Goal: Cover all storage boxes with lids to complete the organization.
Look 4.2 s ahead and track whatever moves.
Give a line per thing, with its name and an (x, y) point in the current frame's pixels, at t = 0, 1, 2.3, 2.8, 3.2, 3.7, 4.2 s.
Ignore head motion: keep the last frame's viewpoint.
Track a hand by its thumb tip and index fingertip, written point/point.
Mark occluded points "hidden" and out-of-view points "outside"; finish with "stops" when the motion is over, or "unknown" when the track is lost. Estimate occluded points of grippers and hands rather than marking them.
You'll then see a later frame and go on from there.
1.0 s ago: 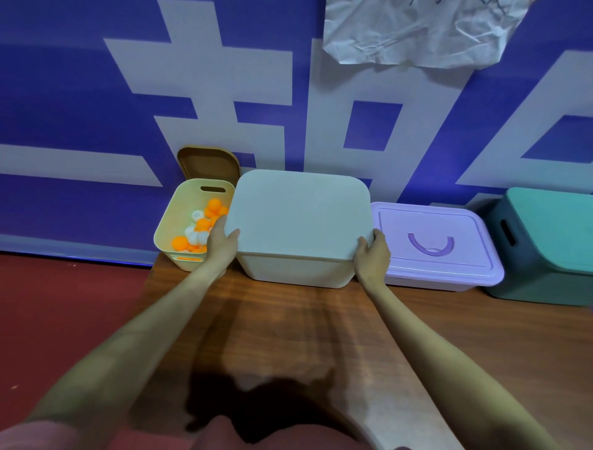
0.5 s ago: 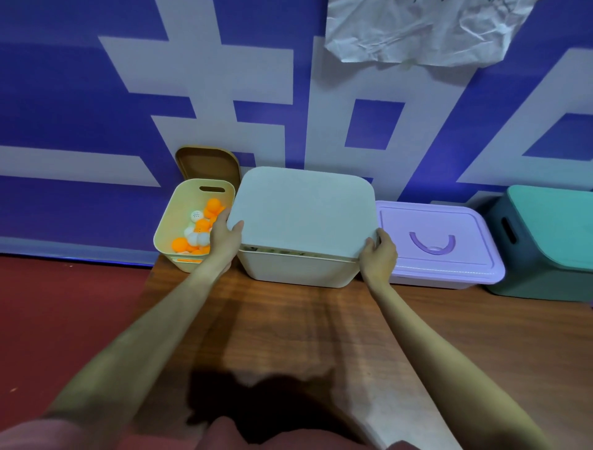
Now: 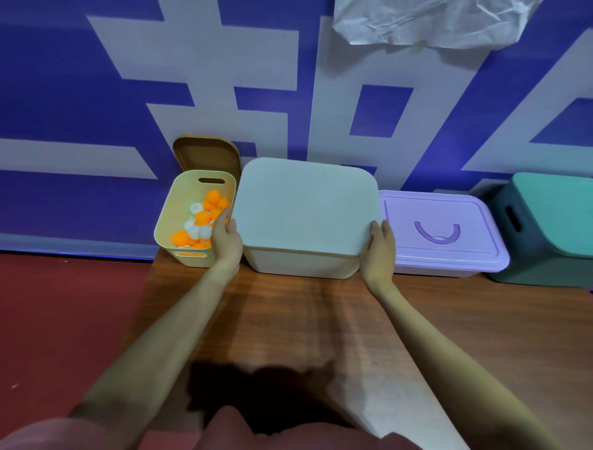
small brown box lid: (208, 159) (208, 159) (194, 146) (185, 188) (194, 203) stops
left hand: (233, 219)/(231, 205) (200, 202)/(193, 181) (154, 128)/(161, 124) (144, 209)/(152, 202) (156, 237)/(169, 221) (156, 245)/(169, 228) (147, 240)/(163, 230)
right hand: (373, 235)/(370, 230) (301, 231)/(309, 209) (208, 140)/(210, 124) (207, 212)/(207, 200) (204, 238)/(200, 216) (207, 251)/(201, 225) (204, 261)/(204, 242)

